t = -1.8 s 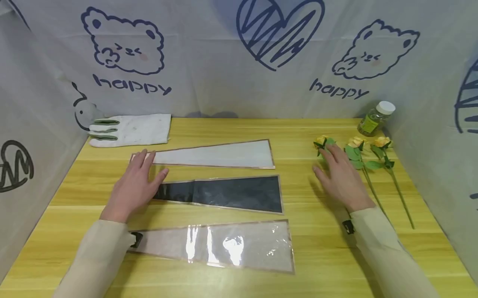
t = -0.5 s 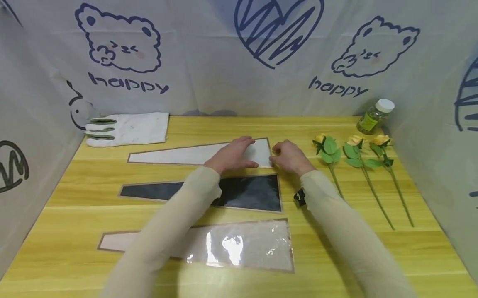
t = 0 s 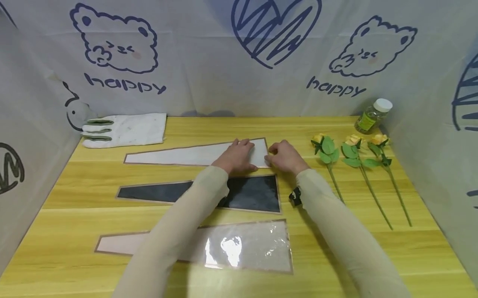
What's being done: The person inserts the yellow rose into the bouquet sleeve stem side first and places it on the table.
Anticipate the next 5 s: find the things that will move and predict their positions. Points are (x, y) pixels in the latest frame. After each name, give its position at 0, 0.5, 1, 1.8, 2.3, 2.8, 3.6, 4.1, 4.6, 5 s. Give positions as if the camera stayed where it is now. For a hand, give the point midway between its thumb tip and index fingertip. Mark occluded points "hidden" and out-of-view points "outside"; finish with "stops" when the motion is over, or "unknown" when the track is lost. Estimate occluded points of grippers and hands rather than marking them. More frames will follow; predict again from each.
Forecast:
white bouquet sleeve: (199, 155) (195, 155) (196, 153) (198, 152) (196, 164) (193, 163) (192, 164) stops
yellow rose: (330, 169) (330, 169) (330, 169) (330, 169) (330, 169) (330, 169) (330, 169) (330, 169) (331, 168) (329, 154)
right hand: (264, 154) (262, 152) (263, 152) (264, 158) (265, 157) (265, 157) (290, 147) (334, 172) (330, 183) (324, 169)

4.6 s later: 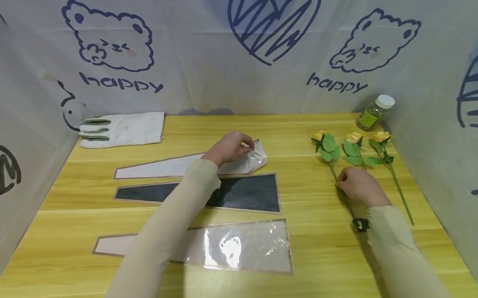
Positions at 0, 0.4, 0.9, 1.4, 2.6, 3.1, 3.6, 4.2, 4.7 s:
white bouquet sleeve: (187, 165) (186, 165) (186, 164) (187, 164) (191, 155) (193, 154) stops
yellow rose: (332, 166) (330, 153) (329, 124) (314, 115) (297, 130) (287, 139) (281, 138) (277, 139) (271, 141)
right hand: (330, 182) (325, 168) (311, 145) (295, 130) (277, 138) (272, 135) (277, 136) stops

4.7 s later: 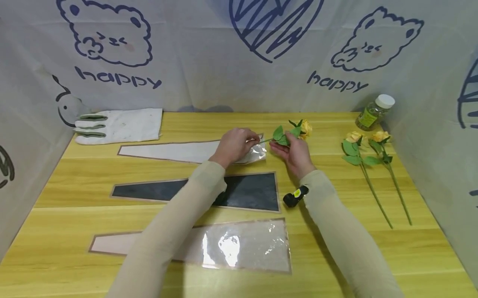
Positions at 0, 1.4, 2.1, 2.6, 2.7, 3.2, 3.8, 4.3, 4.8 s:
yellow rose: (270, 140) (268, 142) (270, 144) (269, 144) (267, 143) (266, 142) (260, 145) stops
right hand: (279, 133) (273, 135) (281, 130) (275, 133) (274, 134) (277, 130) (272, 136) (270, 140) (270, 140)

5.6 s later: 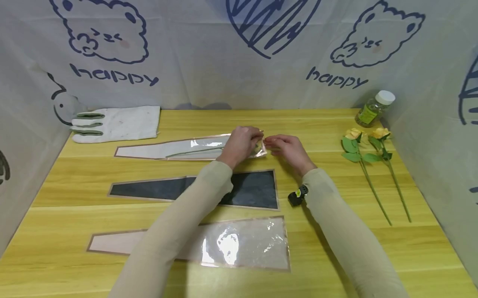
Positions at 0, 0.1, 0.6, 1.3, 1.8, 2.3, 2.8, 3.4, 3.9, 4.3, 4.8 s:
left hand: (260, 136) (260, 137) (260, 136) (257, 140) (257, 142) (254, 139) (252, 137) (238, 158) (230, 184) (227, 190) (227, 191)
right hand: (265, 140) (265, 140) (264, 141) (265, 141) (265, 147) (267, 144) (277, 147) (282, 166) (279, 183) (275, 186) (271, 186)

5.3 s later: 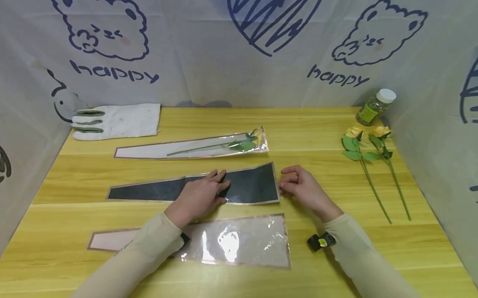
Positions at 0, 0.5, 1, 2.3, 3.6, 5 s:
black bouquet sleeve: (181, 186) (180, 186) (196, 185) (192, 193) (201, 179) (200, 181)
left hand: (228, 190) (227, 189) (259, 181) (263, 177) stops
right hand: (277, 178) (271, 184) (270, 185) (274, 185) (273, 185) (282, 178)

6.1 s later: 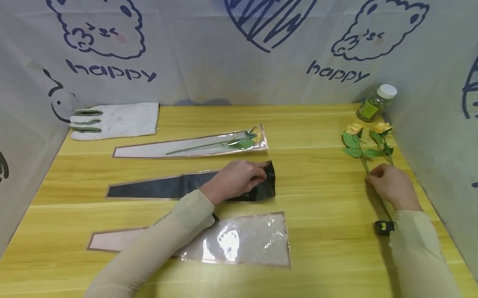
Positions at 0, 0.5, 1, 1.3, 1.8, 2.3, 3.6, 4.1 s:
black bouquet sleeve: (191, 184) (191, 183) (192, 182) (192, 182) (191, 182) (192, 182) (194, 178) (195, 174)
yellow rose: (365, 166) (363, 164) (357, 154) (354, 144) (345, 134) (334, 137) (305, 152) (303, 156)
right hand: (361, 174) (357, 174) (346, 168) (339, 163) (322, 156) (310, 153) (283, 162) (280, 159)

